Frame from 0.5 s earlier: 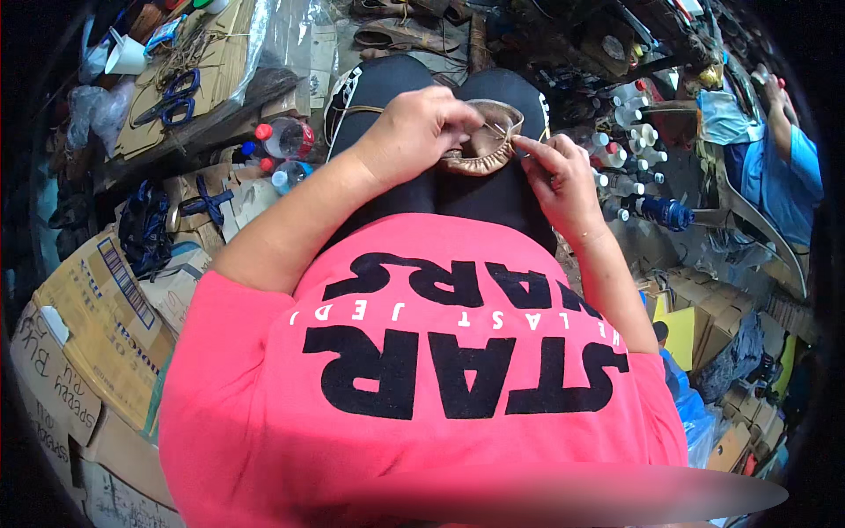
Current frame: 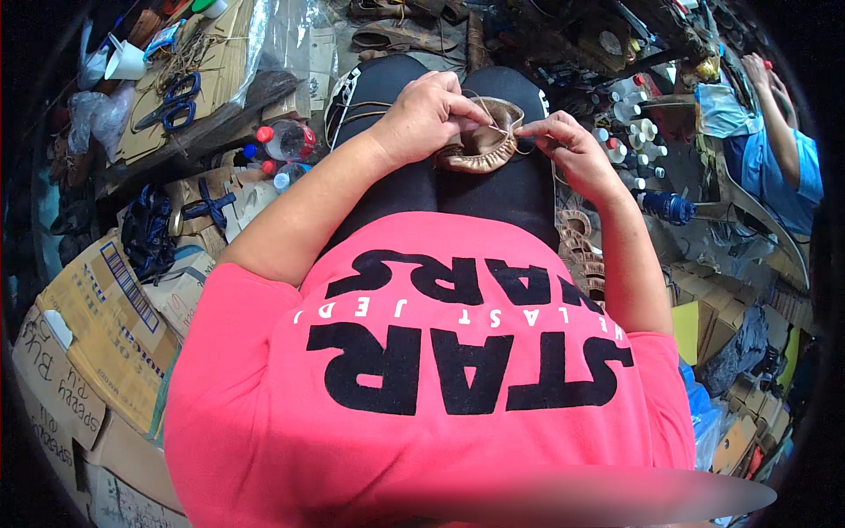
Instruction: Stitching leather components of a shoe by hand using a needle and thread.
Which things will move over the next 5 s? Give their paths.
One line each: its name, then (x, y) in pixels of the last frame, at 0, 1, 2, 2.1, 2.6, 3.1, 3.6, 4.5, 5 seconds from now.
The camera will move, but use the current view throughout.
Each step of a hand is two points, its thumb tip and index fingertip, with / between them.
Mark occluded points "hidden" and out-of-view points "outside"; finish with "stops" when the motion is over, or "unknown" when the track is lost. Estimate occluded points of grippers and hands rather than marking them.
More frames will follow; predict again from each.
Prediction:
tan thread with needles: (507, 131) (505, 127) (534, 130) (538, 132) (516, 130) (498, 125) (497, 127) (516, 121) (515, 130)
left hand: (469, 125)/(487, 118) (476, 131)/(490, 121) (491, 127)/(493, 121) (496, 128)/(496, 121) (395, 117)/(396, 115) (425, 146)/(426, 132) (382, 119)/(400, 77) (500, 120)/(501, 103) (504, 130)/(508, 127)
right hand: (546, 149)/(519, 135) (526, 147)/(513, 129) (569, 130)/(570, 127) (580, 109)/(584, 105) (578, 143)/(575, 141) (542, 150)/(536, 141) (593, 155)/(588, 126) (541, 125)/(535, 113) (528, 143)/(527, 133)

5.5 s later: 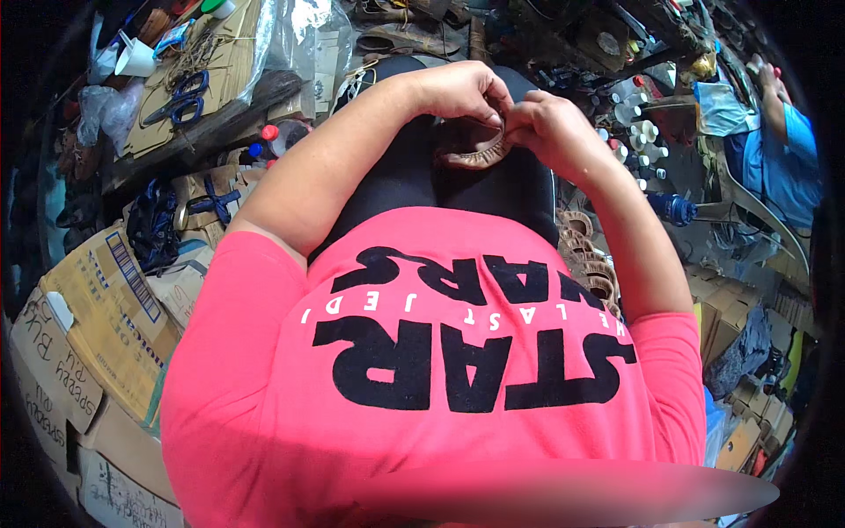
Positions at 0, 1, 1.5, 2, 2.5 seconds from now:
tan thread with needles: (506, 129) (521, 119) (483, 82) (481, 111) (495, 130)
left hand: (496, 130)/(505, 127) (423, 29)/(444, 68) (342, 71)/(342, 45) (463, 167)/(465, 151) (482, 129)/(479, 118)
right hand: (517, 138)/(511, 127) (597, 86)/(579, 98) (601, 144)/(600, 120) (502, 122)/(511, 122) (523, 146)/(541, 159)

